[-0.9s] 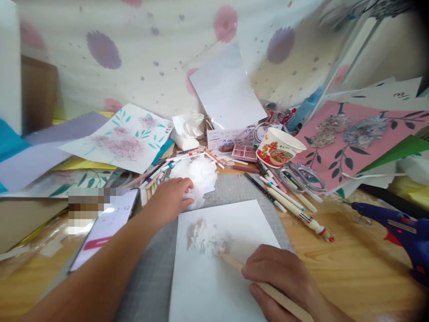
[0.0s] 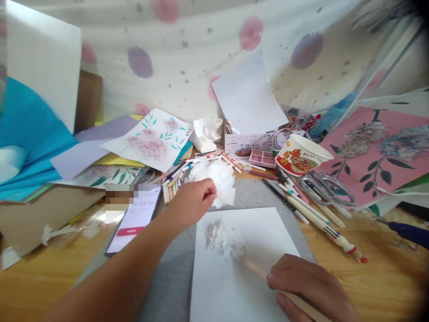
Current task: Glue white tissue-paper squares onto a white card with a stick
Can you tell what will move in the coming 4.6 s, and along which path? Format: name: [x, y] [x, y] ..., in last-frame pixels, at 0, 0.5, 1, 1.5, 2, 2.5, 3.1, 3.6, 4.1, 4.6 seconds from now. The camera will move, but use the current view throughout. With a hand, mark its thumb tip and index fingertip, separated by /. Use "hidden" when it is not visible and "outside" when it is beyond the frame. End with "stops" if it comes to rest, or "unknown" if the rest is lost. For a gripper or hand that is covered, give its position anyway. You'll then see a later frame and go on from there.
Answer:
flat wooden stick: [301, 295] [308, 290] [298, 288] [311, 285] [306, 282] [301, 279] stops
white tissue-paper square: [225, 196] [229, 209] [214, 203] [235, 237] [217, 211] [217, 204] [215, 201] [214, 193] [217, 196] [219, 201]
left hand: [213, 196]/[214, 200] [223, 204]/[217, 207] [218, 203]/[217, 208] [234, 229]/[229, 232] [215, 206]/[214, 211] [212, 199]/[218, 200] [213, 194]/[212, 201] [206, 187]/[208, 190] [210, 196]/[210, 199] [216, 204]/[221, 202]

